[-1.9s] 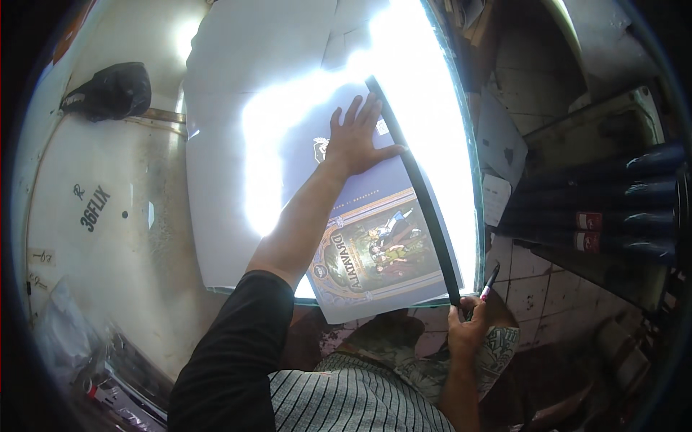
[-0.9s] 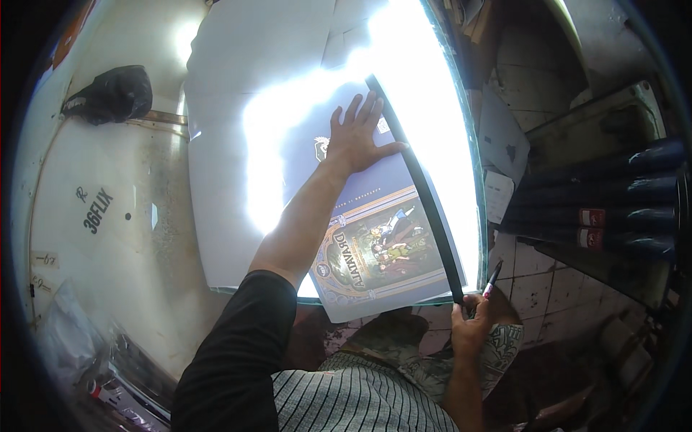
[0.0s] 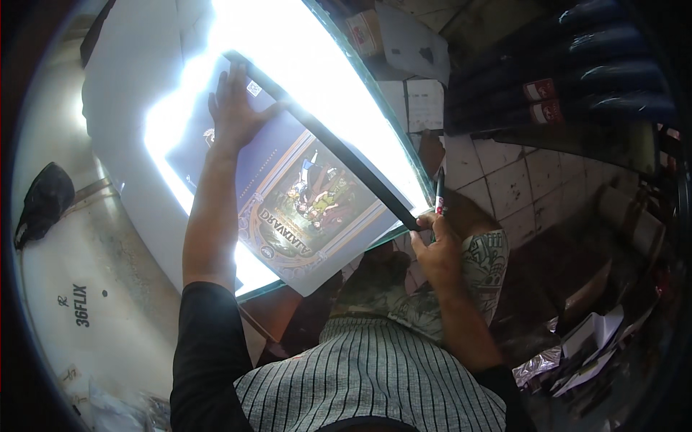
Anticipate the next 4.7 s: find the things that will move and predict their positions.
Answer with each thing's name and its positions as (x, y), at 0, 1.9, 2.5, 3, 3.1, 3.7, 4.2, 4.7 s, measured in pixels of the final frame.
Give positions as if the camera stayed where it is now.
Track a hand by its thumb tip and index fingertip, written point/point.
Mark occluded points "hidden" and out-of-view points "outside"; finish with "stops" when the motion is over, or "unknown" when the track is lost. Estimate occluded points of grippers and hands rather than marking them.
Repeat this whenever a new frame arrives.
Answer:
printed blue book cover sheet: (283, 171) (283, 171) (279, 169) (287, 150) (280, 153) (273, 154) stops
long dark ruler: (330, 140) (331, 130) (340, 102) (347, 106) (334, 129) (299, 165) stops
marker pen: (439, 199) (479, 226) (451, 166) (472, 176) (450, 185) (420, 206) (415, 210) (415, 213)
left hand: (283, 103)/(238, 63) (301, 111)/(241, 60) (309, 161)/(263, 138) (281, 153)/(250, 125) (262, 153)/(231, 134) (244, 139)/(216, 124) (250, 137)/(214, 122) (254, 137)/(216, 121)
right hand: (413, 230)/(421, 215) (462, 225)/(461, 211) (432, 168)/(442, 155) (437, 199)/(447, 186) (418, 213)/(424, 200) (397, 229)/(399, 213) (403, 229)/(389, 217) (405, 229)/(391, 219)

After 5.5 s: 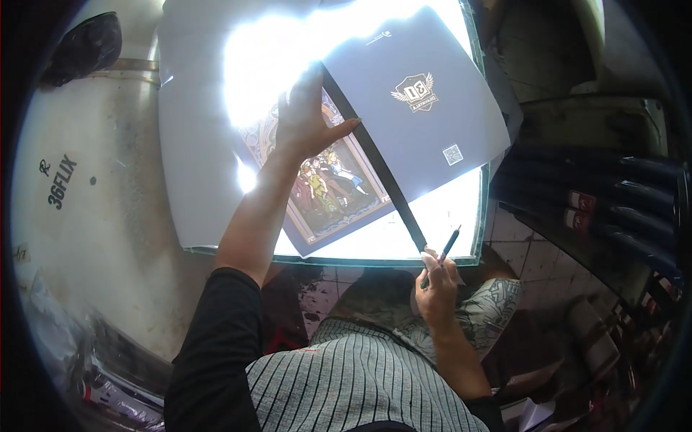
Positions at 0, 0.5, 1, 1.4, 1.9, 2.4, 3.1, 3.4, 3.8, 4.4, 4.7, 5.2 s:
long dark ruler: (381, 168) (385, 170) (386, 170) (381, 162) (383, 161) (381, 162) (385, 161) (380, 165) (384, 168) (382, 166) (381, 163) (380, 153)
marker pen: (443, 254) (450, 252) (451, 252) (452, 249) (453, 249) (451, 251) (453, 249) (450, 248) (449, 249) (451, 246) (463, 173) (352, 48)
right hand: (427, 267)/(426, 253) (431, 267)/(430, 247) (430, 269)/(431, 247) (432, 269)/(431, 247) (433, 270)/(431, 249) (433, 270)/(430, 251) (434, 269)/(431, 250) (431, 267)/(429, 247) (431, 268)/(430, 249) (432, 266)/(430, 251) (448, 200)/(460, 148) (328, 50)/(329, 44)

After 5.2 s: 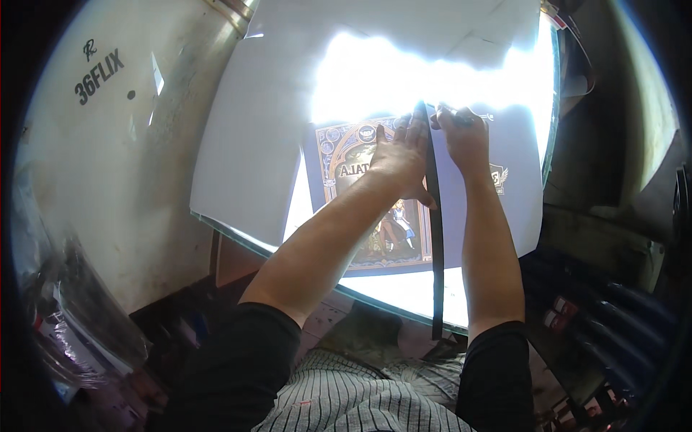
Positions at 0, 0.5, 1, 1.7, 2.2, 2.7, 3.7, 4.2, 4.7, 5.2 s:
long dark ruler: (436, 216) (430, 223) (428, 225) (428, 221) (421, 224) (427, 227) (429, 222) (427, 218) (426, 219) (429, 231)
marker pen: (456, 117) (461, 321) (453, 322) (455, 328) (451, 329) (452, 328) (444, 330) stops
left hand: (429, 205)/(422, 116) (422, 199)/(412, 113) (417, 189)/(413, 116) (422, 187)/(414, 120) unknown
right hand: (437, 107)/(437, 100) (451, 311)/(452, 305) (424, 327)/(437, 314) (424, 329)/(435, 319) (426, 328)/(436, 320) (426, 328)/(438, 319) (434, 326)/(431, 328) stops

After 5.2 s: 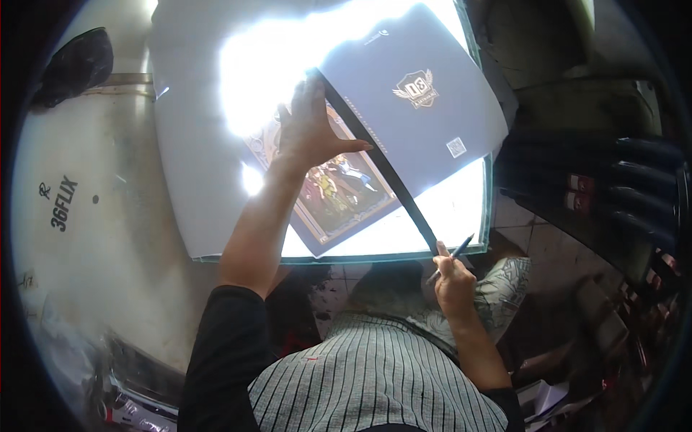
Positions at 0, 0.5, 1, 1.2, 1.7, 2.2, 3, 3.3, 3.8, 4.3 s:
printed blue book cover sheet: (373, 132) (373, 132) (373, 132) (373, 132) (373, 132) (373, 132) (377, 116) outside outside outside
long dark ruler: (387, 171) (380, 164) (383, 163) (384, 162) (386, 161) (382, 171) (464, 151) (527, 145) (496, 133) (464, 124)
marker pen: (454, 255) (468, 182) (351, 55) (350, 57) (402, 128) (456, 246) (521, 282) (543, 294) hidden hidden
printed blue book cover sheet: (201, 175) (201, 175) (201, 175) (201, 175) (201, 175) (201, 175) (201, 175) (201, 175) (203, 157) (344, 142)
right hand: (441, 259)/(442, 260) (468, 180)/(469, 164) (328, 60)/(332, 52) (327, 61)/(330, 53) (389, 127)/(393, 122) (434, 259)/(445, 242) (502, 275)/(509, 270) (521, 294)/(532, 282) (520, 290)/(529, 285) (484, 284)/(499, 275)

